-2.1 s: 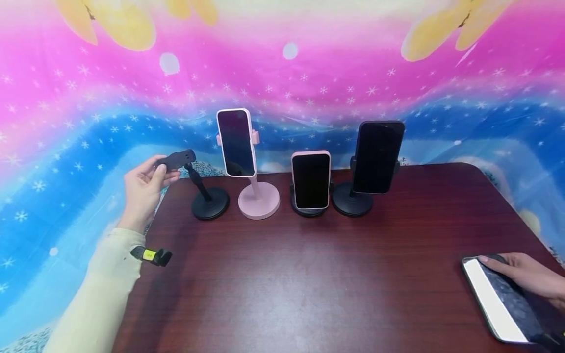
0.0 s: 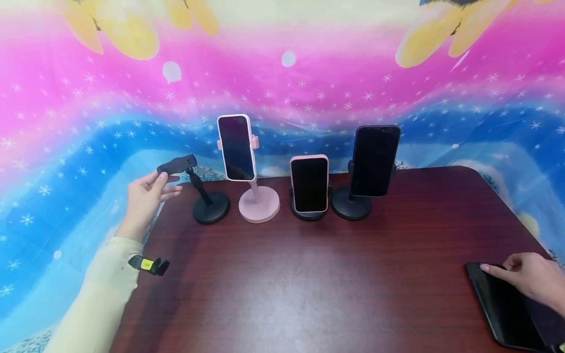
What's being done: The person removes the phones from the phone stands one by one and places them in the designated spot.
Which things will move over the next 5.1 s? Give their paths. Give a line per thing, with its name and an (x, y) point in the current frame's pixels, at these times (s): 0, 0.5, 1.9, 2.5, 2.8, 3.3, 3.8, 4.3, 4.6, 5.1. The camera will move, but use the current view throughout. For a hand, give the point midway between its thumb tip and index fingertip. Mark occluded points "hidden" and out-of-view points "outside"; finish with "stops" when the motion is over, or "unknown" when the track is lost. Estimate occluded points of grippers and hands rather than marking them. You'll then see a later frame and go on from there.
left hand: (173, 171) (177, 184) (211, 208) (216, 212) (219, 213) (219, 210) (221, 206) (222, 202) (222, 200) (221, 191)
right hand: (500, 268) (500, 268) (410, 247) (375, 241) (363, 238) (342, 238) (318, 236) (293, 229) (281, 223) (264, 208)

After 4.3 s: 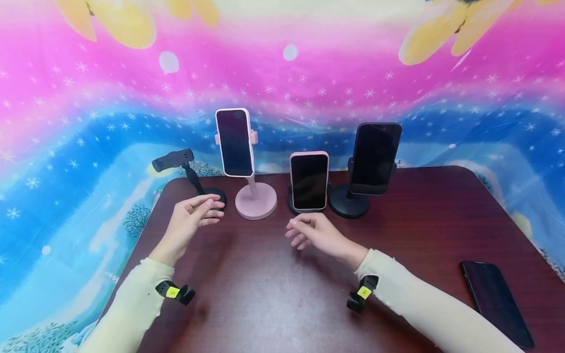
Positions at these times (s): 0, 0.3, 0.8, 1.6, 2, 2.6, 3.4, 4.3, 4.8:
left hand: (219, 198) (219, 196) (219, 188) (217, 174) (216, 166) (222, 148) (228, 144) stops
right hand: (291, 227) (279, 220) (263, 205) (253, 180) (257, 163) (252, 147) (246, 156) stops

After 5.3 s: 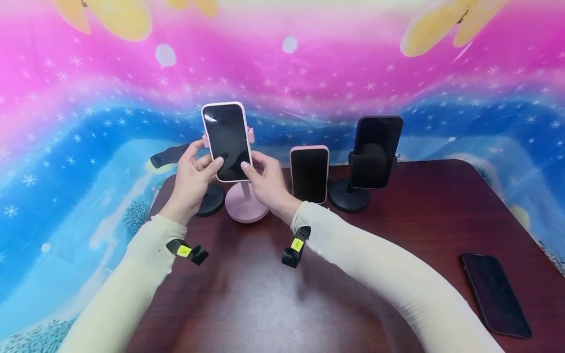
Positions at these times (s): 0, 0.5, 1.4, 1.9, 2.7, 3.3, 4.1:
smartphone in a pale pink-white case: (227, 142) (229, 147) (241, 159) (253, 167) (286, 175) (306, 179) (314, 184)
pink phone stand: (245, 189) (246, 195) (254, 212) (263, 221) (288, 231) (299, 233) (306, 235)
left hand: (221, 147) (223, 154) (233, 167) (244, 175) (275, 185) (293, 187) (302, 194)
right hand: (242, 158) (246, 164) (258, 180) (270, 187) (300, 196) (318, 200) (324, 204)

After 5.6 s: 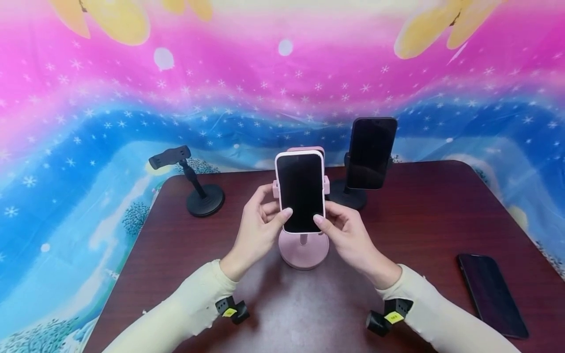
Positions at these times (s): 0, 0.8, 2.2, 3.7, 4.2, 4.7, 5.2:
left hand: (292, 198) (290, 198) (290, 198) (283, 181) (282, 181) (281, 180) (286, 177)
right hand: (314, 212) (335, 184) (301, 166) (301, 163) stops

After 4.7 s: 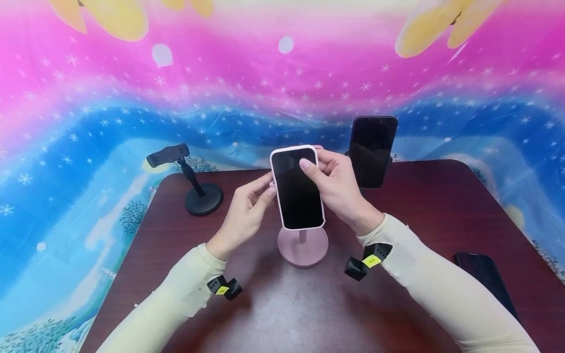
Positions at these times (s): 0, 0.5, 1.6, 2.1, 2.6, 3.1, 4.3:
smartphone in a pale pink-white case: (298, 188) (298, 188) (300, 186) (299, 184) (299, 182) (298, 180) (297, 167)
right hand: (301, 159) (302, 159) (303, 153) (302, 152) (301, 151) (302, 148) (301, 136)

